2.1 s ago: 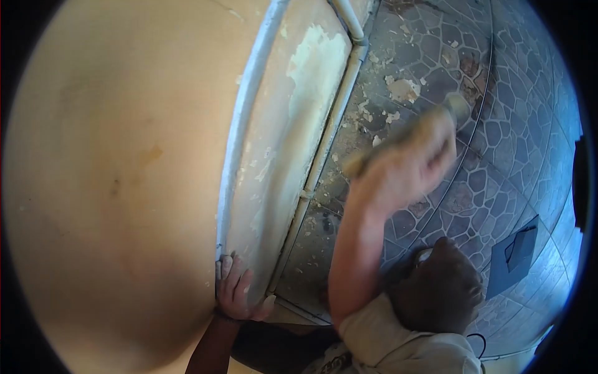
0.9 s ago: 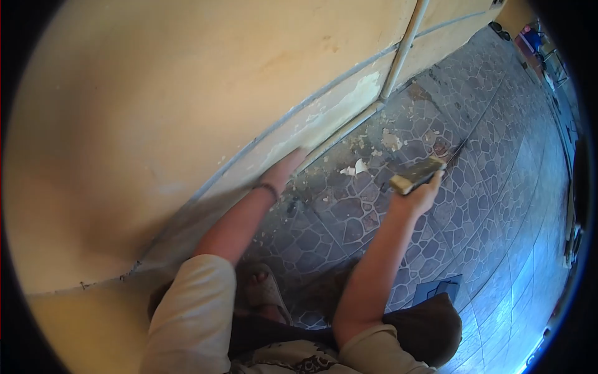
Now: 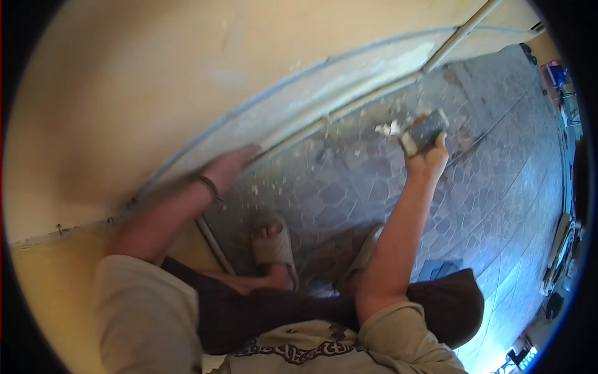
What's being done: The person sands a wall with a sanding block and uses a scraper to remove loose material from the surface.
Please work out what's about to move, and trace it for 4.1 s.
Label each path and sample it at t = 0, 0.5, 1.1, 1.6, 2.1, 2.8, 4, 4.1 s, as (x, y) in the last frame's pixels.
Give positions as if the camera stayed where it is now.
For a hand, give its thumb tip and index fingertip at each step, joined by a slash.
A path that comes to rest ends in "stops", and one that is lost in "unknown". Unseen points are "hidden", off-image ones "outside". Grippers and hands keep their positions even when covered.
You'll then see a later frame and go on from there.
wooden sanding block with dark sandpaper: (424, 132) (342, 137) (329, 102) (390, 68) (416, 63) (429, 59) (413, 60) (435, 55)
left hand: (243, 163)/(260, 146) (226, 173)/(242, 147) (230, 161)/(249, 136) (271, 131)/(295, 109) (320, 118)/(338, 94) (327, 134)/(334, 101) (328, 138)/(333, 102) (326, 142)/(328, 107)
right hand: (443, 131)/(428, 112) (361, 129)/(344, 125) (344, 98)/(343, 96) (400, 64)/(392, 73) (414, 64)/(405, 69) (428, 56)/(422, 62) (419, 55)/(414, 62) (420, 59)/(414, 65)

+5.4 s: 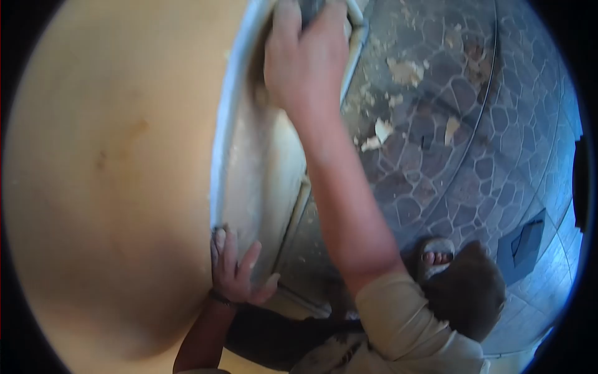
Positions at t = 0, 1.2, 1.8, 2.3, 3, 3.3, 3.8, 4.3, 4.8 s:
wooden sanding block with dark sandpaper: (302, 23) (273, 137) (289, 94) (310, 97) (324, 94) (322, 99) (309, 119) (318, 86) (314, 101)
right hand: (279, 44)/(298, 47) (270, 101)/(296, 99) (290, 66)/(311, 72) (299, 86)/(313, 95) (323, 84)/(330, 95) (320, 82)/(337, 88) (317, 89)/(333, 92) (317, 64)/(329, 76) (323, 72)/(338, 81)

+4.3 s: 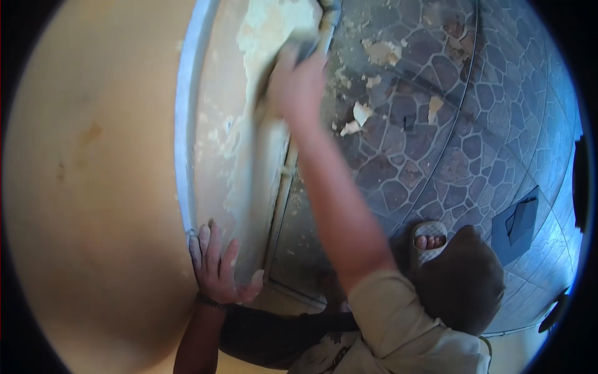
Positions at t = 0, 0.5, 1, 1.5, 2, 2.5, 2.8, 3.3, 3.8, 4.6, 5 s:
wooden sanding block with dark sandpaper: (287, 71) (285, 87) (305, 55) (287, 90) (318, 47) (300, 100) (301, 93) (298, 129) (314, 71) (299, 116) (297, 136)
right hand: (283, 49)/(299, 60) (292, 57)/(309, 65) (298, 37)/(315, 49) (297, 53)/(315, 59) (312, 36)/(328, 46) (299, 73)/(315, 78) (304, 63)/(314, 80) (298, 108)/(308, 121) (310, 66)/(319, 79) (303, 86)/(311, 96) (297, 107)/(306, 116)

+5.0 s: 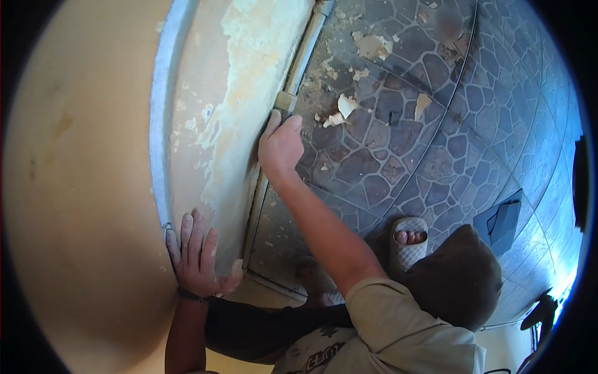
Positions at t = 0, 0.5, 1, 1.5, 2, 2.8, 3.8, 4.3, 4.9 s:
wooden sanding block with dark sandpaper: (278, 126) (271, 154) (283, 171) (266, 165) (266, 147) (260, 182) (251, 214) stops
left hand: (236, 259)/(211, 227) (234, 259)/(212, 228) (244, 264)/(231, 247) (257, 180)/(265, 169) (256, 168)/(261, 162) (251, 194)/(256, 184) (244, 218)/(248, 211) (246, 221)/(252, 214) (248, 225)/(250, 218)
right hand: (280, 97)/(289, 106) (269, 139)/(279, 150) (293, 161)/(294, 164) (262, 157)/(275, 158) (265, 136)/(280, 142) (254, 180)/(267, 174) (249, 203)/(261, 199) (249, 210)/(262, 207) (248, 215)/(261, 212)

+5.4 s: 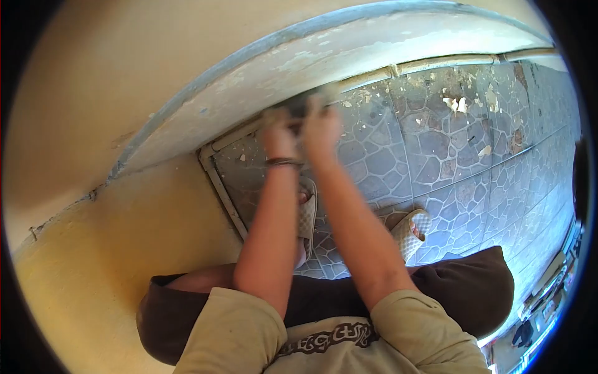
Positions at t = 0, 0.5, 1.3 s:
wooden sanding block with dark sandpaper: (301, 104) (308, 101) (334, 89)
left hand: (283, 107)/(283, 105) (293, 101)/(301, 102) (301, 96)/(307, 99)
right hand: (321, 92)/(325, 96) (329, 92)/(332, 102) (350, 82)/(347, 94)

